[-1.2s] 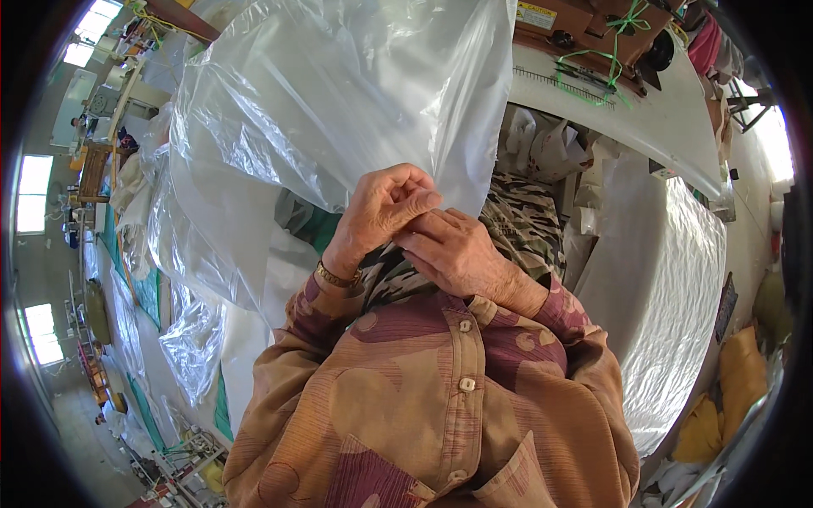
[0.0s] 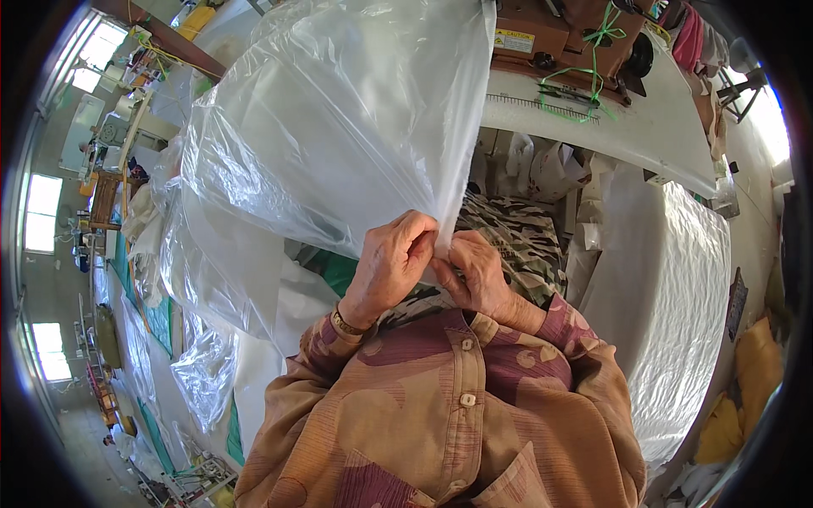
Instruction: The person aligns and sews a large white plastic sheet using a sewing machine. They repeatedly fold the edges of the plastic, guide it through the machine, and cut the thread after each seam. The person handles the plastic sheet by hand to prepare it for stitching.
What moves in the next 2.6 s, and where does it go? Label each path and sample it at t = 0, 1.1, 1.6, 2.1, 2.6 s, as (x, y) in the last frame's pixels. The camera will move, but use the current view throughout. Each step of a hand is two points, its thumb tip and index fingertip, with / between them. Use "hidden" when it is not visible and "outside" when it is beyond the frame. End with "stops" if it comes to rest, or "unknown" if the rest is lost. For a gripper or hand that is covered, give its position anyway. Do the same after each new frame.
large translucent white plastic sheet: (337, 133) (334, 104) (343, 95) (362, 73) (335, 87)
left hand: (431, 233)/(431, 228) (420, 239)/(423, 207) (445, 228)/(457, 209) (472, 132)/(481, 123) (478, 63)/(478, 49)
right hand: (433, 265)/(435, 257) (401, 156)/(395, 145) (471, 39)/(472, 59) (480, 43)/(479, 61) (485, 39)/(473, 53)

